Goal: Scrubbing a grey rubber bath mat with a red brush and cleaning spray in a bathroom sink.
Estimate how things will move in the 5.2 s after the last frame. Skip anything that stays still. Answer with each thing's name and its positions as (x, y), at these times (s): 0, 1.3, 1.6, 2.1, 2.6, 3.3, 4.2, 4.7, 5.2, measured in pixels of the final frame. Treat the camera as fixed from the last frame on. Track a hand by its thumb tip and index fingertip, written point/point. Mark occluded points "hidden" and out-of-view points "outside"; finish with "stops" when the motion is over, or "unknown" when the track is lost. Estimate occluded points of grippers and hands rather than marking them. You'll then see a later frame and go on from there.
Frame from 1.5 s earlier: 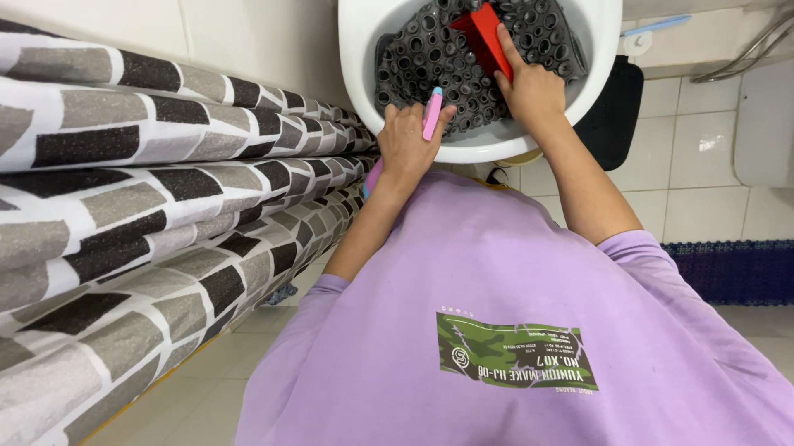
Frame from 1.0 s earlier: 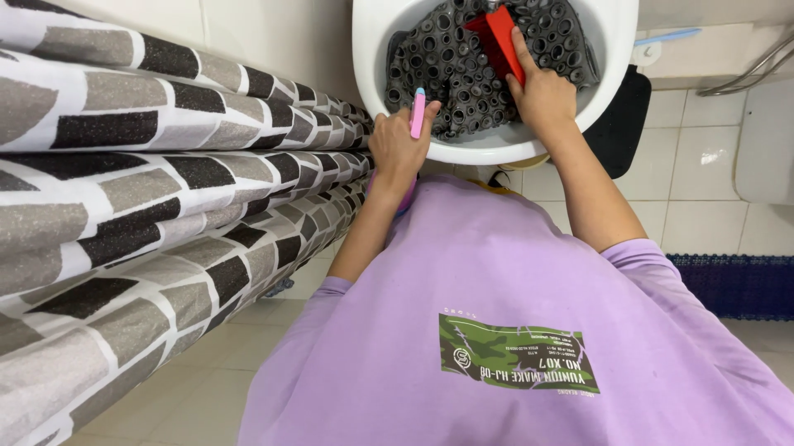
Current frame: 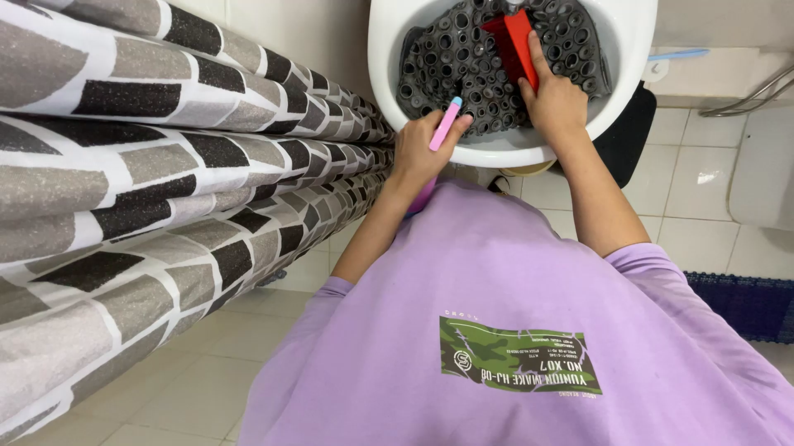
red scrub brush: (521, 58) (583, 37) (580, 38) stops
pink spray bottle: (432, 154) (482, 132) (482, 132) (476, 135) (474, 136) (465, 140) (468, 143) (462, 146) (460, 147)
left hand: (467, 117)/(443, 141) (539, 96)/(501, 110) (540, 94)/(503, 111) (533, 90)/(500, 116) (529, 91)/(498, 120) (512, 91)/(489, 111) (518, 99)/(494, 108) (507, 98)/(491, 105) (501, 100)/(481, 110)
right hand: (521, 84)/(537, 31) (574, 61)/(594, 6) (570, 65)/(592, 9) stops

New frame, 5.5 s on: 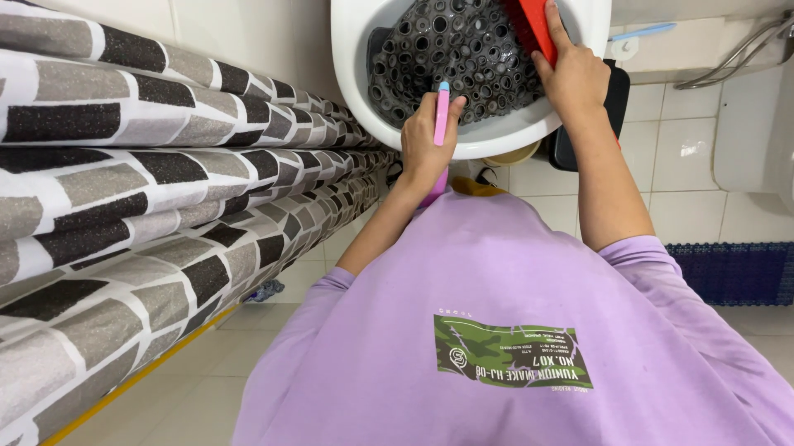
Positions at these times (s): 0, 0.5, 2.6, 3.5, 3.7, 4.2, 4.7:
red scrub brush: (540, 30) (538, 31) (522, 52) (455, 101) (551, 47) (545, 42) (512, 59)
pink spray bottle: (434, 149) (432, 153) hidden outside stops
right hand: (535, 58)/(552, 0) (534, 60)/(550, 3) (510, 63)/(546, 12) (484, 119)/(476, 71) (550, 85)/(547, 55) (560, 72)/(544, 35) (536, 76)/(526, 43)

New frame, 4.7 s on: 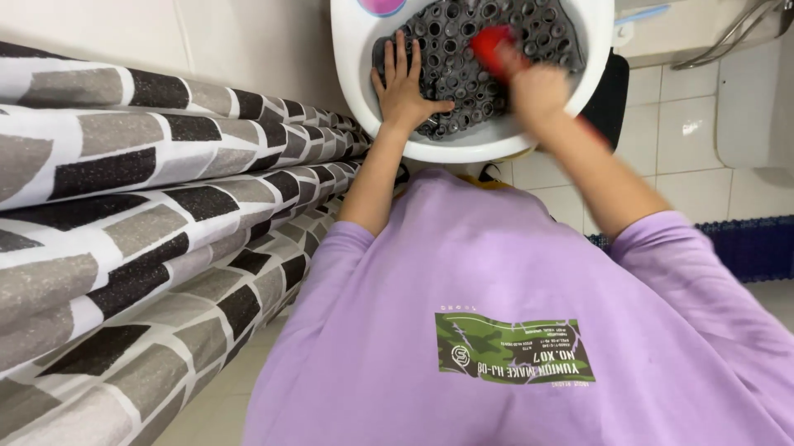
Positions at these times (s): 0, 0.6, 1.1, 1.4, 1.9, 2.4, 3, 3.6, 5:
red scrub brush: (506, 62) (476, 90) (451, 77) (523, 28) (519, 24) (483, 51) (474, 81) (508, 69) (563, 36)
left hand: (453, 113)/(414, 42) (451, 111)/(412, 40) (453, 112)/(418, 47) (454, 113)/(424, 58) (453, 109)/(422, 56) (453, 109)/(421, 56) (453, 107)/(414, 54) (449, 109)/(415, 50) (466, 127)/(451, 59)
right hand: (531, 77)/(518, 46) (514, 95)/(493, 66) (479, 108)/(453, 59) (526, 61)/(518, 10) (532, 60)/(531, 22) (508, 82)/(493, 54) (510, 92)/(488, 60) (527, 88)/(512, 54) (580, 66)/(593, 17)

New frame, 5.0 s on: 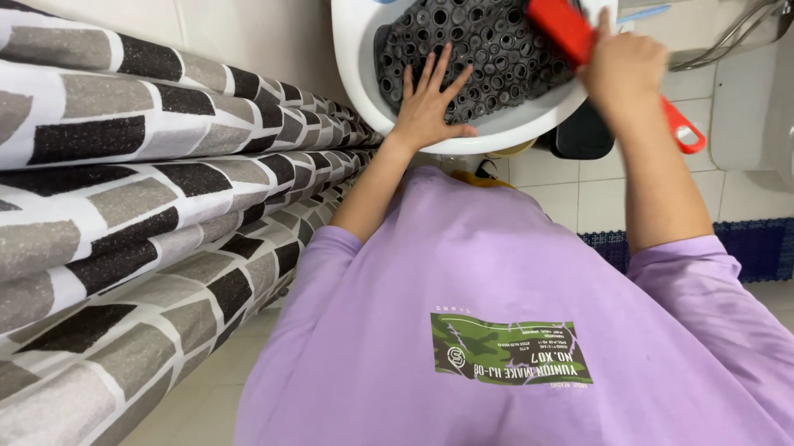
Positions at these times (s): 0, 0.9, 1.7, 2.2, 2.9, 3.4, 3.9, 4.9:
red scrub brush: (573, 37) (449, 93) (480, 63) (542, 27) (485, 52) (565, 42) (510, 70) (507, 69)
pink spray bottle: outside outside outside outside outside outside (403, 43) (424, 141)
grey rubber bath mat: (474, 55) (478, 33) (484, 58) (485, 45) (477, 55) (475, 46) stops
left hand: (471, 126)/(459, 56) (443, 53)/(427, 35) (438, 45)/(418, 44) (463, 88)/(432, 21) (447, 93)/(415, 13) (435, 9)/outside unknown
right hand: (589, 69)/(605, 19) (477, 118)/(469, 72) (503, 93)/(500, 48) (540, 64)/(556, 7) (507, 87)/(504, 35) (555, 72)/(580, 13) (506, 88)/(528, 34) (502, 80)/(524, 30)

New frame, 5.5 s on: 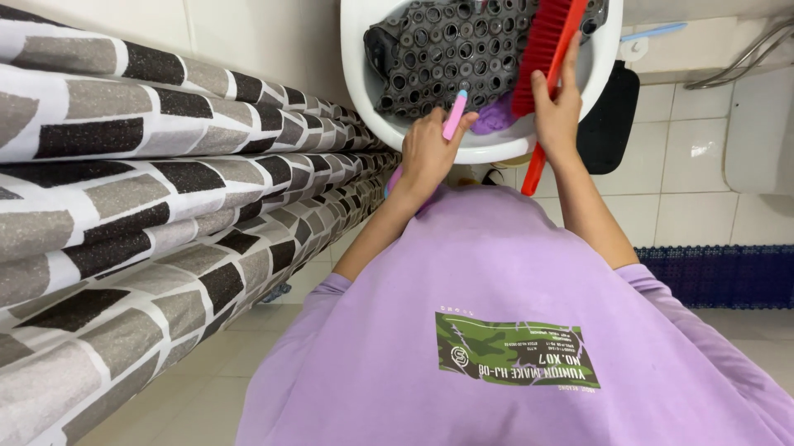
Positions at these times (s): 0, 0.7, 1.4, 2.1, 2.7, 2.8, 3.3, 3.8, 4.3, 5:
red scrub brush: (551, 62) (569, 64) (554, 64) stops
pink spray bottle: (429, 146) (457, 150) (403, 150) (406, 167) (411, 166) (414, 166) (430, 160) (423, 159) (427, 161) (442, 161)
left hand: (476, 117)/(445, 131) (513, 129)/(481, 132) (420, 101)/(407, 116) (438, 127)/(417, 150) (455, 134)/(430, 150) (453, 132)/(431, 140) (463, 125)/(446, 140) (453, 120)/(435, 134) (474, 129)/(451, 140) (496, 133)/(465, 140)
right hand: (529, 77)/(571, 33) (562, 69)/(608, 36) (542, 77)/(589, 34) (544, 77)/(591, 35) (544, 78)/(590, 35) (543, 79)/(590, 36) (543, 81)/(592, 37) (542, 82)/(591, 39) (539, 81)/(587, 37) (536, 84)/(583, 37)

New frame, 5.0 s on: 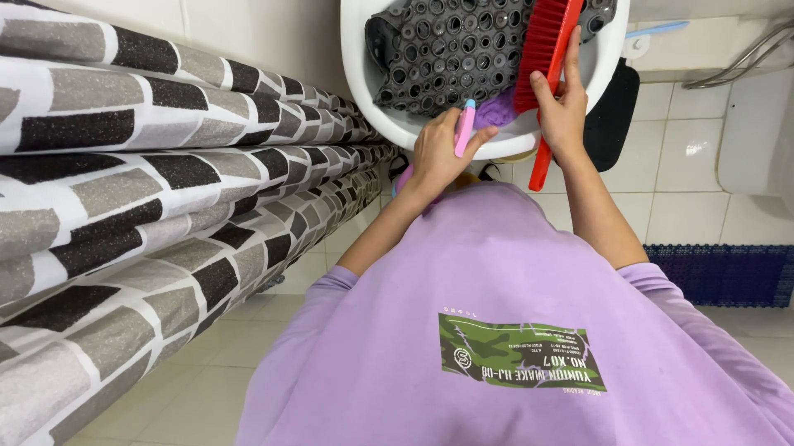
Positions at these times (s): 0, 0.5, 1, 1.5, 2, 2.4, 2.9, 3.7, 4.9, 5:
red scrub brush: (548, 62) (546, 61) (549, 62) (548, 62) (587, 60) (584, 59) (581, 58) (587, 59) (576, 55) (573, 51)
pink spray bottle: (437, 155) (430, 157) (400, 151) (428, 156) (448, 151) (457, 149) (449, 146) (433, 150) (414, 118) (411, 80)
left hand: (493, 127)/(461, 134) (465, 121)/(451, 115) (423, 103)/(412, 109) (456, 116)/(450, 110) (500, 113)/(486, 114) (508, 118)/(492, 120) (491, 111)/(475, 115) (472, 111)/(456, 105) (450, 71)/(437, 60) (448, 41)/(427, 13)
right hand: (534, 78)/(583, 32) (533, 77)/(580, 35) (535, 79)/(584, 32) (536, 78)/(584, 32) (577, 76)/(628, 46) (574, 70)/(625, 39) (569, 70)/(622, 39) (573, 74)/(630, 42) (560, 73)/(617, 37) (554, 74)/(611, 37)

